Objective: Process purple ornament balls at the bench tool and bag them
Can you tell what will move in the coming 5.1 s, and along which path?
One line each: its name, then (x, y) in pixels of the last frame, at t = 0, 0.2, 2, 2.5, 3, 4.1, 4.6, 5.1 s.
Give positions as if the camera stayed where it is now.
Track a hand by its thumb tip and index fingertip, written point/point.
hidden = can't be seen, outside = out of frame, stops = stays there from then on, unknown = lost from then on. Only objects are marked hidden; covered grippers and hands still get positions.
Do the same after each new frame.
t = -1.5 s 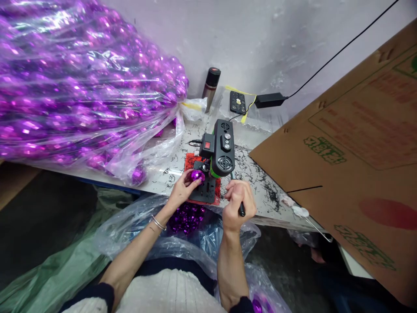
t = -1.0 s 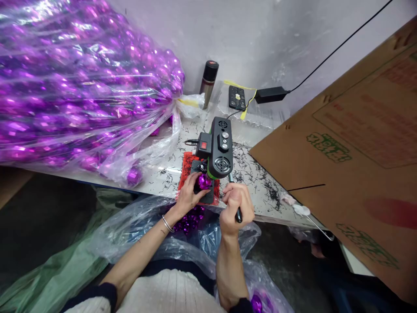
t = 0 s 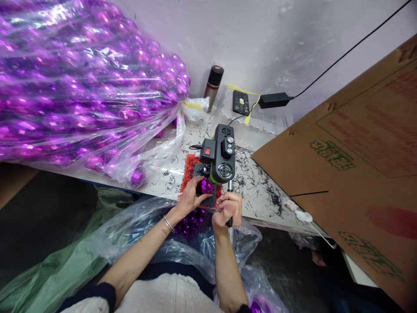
purple ornament ball: hidden hidden hidden hidden hidden (173, 164) (195, 182) (203, 182)
drill press lever with black grip: (229, 220) (229, 220) (235, 220) (233, 219) (231, 219) (239, 218) (248, 214) (245, 216)
large clear plastic bag of purple balls: (85, 90) (85, 90) (37, 76) hidden hidden (79, 93) stops
left hand: (209, 194)/(204, 179) (210, 194)/(203, 179) (156, 144)/(161, 143) unknown
right hand: (228, 205)/(217, 208) (229, 206)/(217, 209) (234, 200)/(220, 207) (233, 201)/(220, 208) (231, 202)/(219, 207) (238, 197)/(223, 207) (247, 188)/(229, 204) (242, 191)/(227, 204)

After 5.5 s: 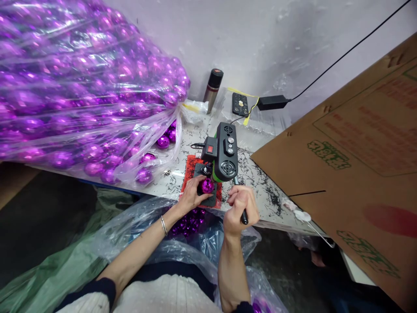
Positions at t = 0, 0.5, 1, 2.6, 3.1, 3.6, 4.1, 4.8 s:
purple ornament ball: (162, 142) (162, 142) (162, 142) (175, 157) (198, 183) (206, 186) stops
drill press lever with black grip: (244, 217) (230, 218) (229, 218) (238, 216) (245, 215) (243, 216) (231, 218) (229, 217)
left hand: (211, 195)/(206, 179) (212, 195)/(206, 180) (212, 195)/(207, 179) (176, 154)/(175, 148) (202, 186)/(199, 174) (208, 193)/(206, 178) (211, 194)/(206, 177) (212, 193)/(207, 177)
right hand: (240, 193)/(226, 205) (231, 204)/(217, 207) (232, 206)/(218, 208) (238, 196)/(224, 206) (242, 191)/(227, 204) (240, 193)/(226, 205) (230, 204)/(218, 207) (231, 204)/(218, 207)

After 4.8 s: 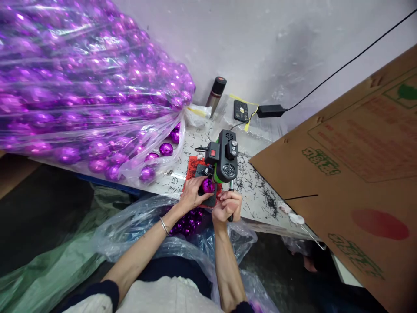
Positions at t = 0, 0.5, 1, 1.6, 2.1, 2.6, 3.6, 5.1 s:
purple ornament ball: (166, 150) (166, 150) (177, 160) (191, 174) (203, 181) (207, 186) (208, 186) hidden
purple ornament ball: hidden hidden hidden (153, 157) (153, 157) (153, 157) (153, 157) (174, 155)
drill press lever with black grip: (230, 216) (250, 208) (238, 214) (251, 209) (247, 212) (235, 217) (224, 214) (238, 214)
left hand: (212, 193)/(208, 178) (209, 200)/(207, 184) (167, 153)/(176, 148) (191, 172)/(192, 167) (205, 188)/(201, 174) (210, 194)/(207, 179) (209, 193)/(207, 179) (174, 155)/(176, 147)
right hand: (232, 203)/(219, 205) (246, 189)/(231, 199) (239, 195)/(225, 203) (251, 185)/(234, 201) (246, 190)/(230, 202) (235, 199)/(222, 204) (228, 204)/(216, 207) (237, 196)/(223, 205)

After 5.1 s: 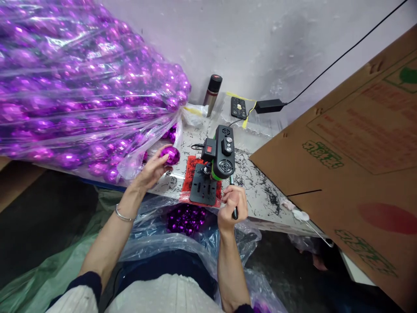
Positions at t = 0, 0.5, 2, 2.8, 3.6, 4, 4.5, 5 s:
purple ornament ball: (170, 156) (192, 181) (206, 184) (208, 185) (207, 187) hidden hidden hidden
purple ornament ball: hidden (144, 157) (144, 157) (144, 157) (144, 157) (144, 157) (160, 165) (177, 172)
drill press lever with black grip: (235, 211) (243, 208) (236, 212) (228, 215) (242, 211) (235, 211) stops
left hand: (170, 155)/(172, 147) (189, 175)/(192, 176) (210, 192)/(205, 177) (209, 192)/(205, 178) (208, 196)/(206, 181) (165, 172)/(171, 163) (149, 153)/(149, 156) (175, 167)/(179, 164)
right hand: (234, 193)/(220, 203) (241, 187)/(227, 200) (234, 193)/(221, 202) (229, 201)/(217, 205) (239, 191)/(225, 202) (235, 193)/(222, 203) stops

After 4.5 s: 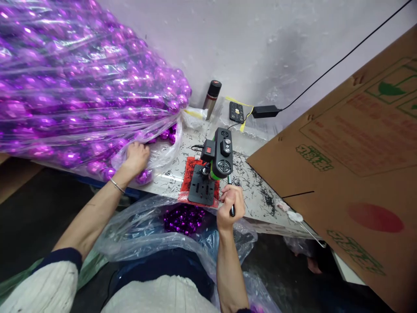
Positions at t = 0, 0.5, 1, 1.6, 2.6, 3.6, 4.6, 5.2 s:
purple ornament ball: (161, 164) (177, 172) (195, 181) (205, 185) (206, 186) (196, 206) hidden hidden
purple ornament ball: hidden (155, 149) (155, 149) (155, 149) (155, 149) (155, 149) (177, 165) (190, 182)
drill press lever with black grip: (232, 210) (233, 210) (242, 204) (240, 207) (226, 213) (232, 210) (241, 206) (240, 207)
left hand: (150, 153)/(149, 156) (175, 167)/(179, 164) (199, 183)/(194, 172) (210, 192)/(205, 177) (209, 193)/(205, 178) (187, 192)/(186, 175) (174, 160)/(177, 159) (186, 174)/(190, 176)
right hand: (232, 192)/(219, 202) (233, 192)/(220, 201) (239, 183)/(226, 197) (238, 186)/(225, 198) (228, 199)/(216, 204) (232, 192)/(221, 202) (238, 184)/(225, 198) (237, 186)/(224, 199)

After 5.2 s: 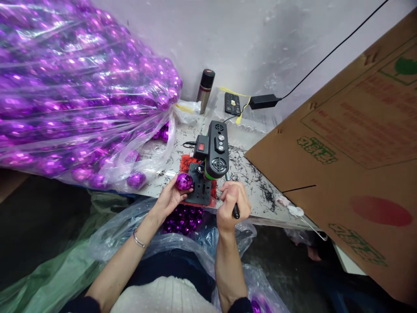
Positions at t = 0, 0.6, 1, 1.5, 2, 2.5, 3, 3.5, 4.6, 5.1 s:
purple ornament ball: (184, 183) (194, 182) (199, 182) (201, 184) (202, 184) (202, 184) (201, 189) hidden hidden hidden
purple ornament ball: hidden hidden hidden hidden hidden hidden hidden (164, 137) (163, 134) (181, 169)
drill press lever with black grip: (235, 210) (235, 211) (235, 212) (224, 216) (222, 216) (222, 216) (239, 210) (226, 213) (225, 212) (239, 205)
left hand: (181, 174)/(185, 175) (199, 185)/(193, 175) (202, 188)/(197, 175) (204, 190)/(200, 177) (204, 190)/(201, 177) (205, 190)/(202, 176) (203, 197)/(201, 182) (162, 134)/(164, 131) (164, 127)/(165, 131) (178, 162)/(183, 162)
right hand: (231, 188)/(219, 202) (231, 188)/(219, 201) (231, 189)/(218, 202) (224, 198)/(212, 205) (223, 201)/(211, 206) (223, 202)/(211, 206) (234, 187)/(221, 201) (226, 195)/(214, 204) (225, 195)/(213, 205) (236, 181)/(224, 199)

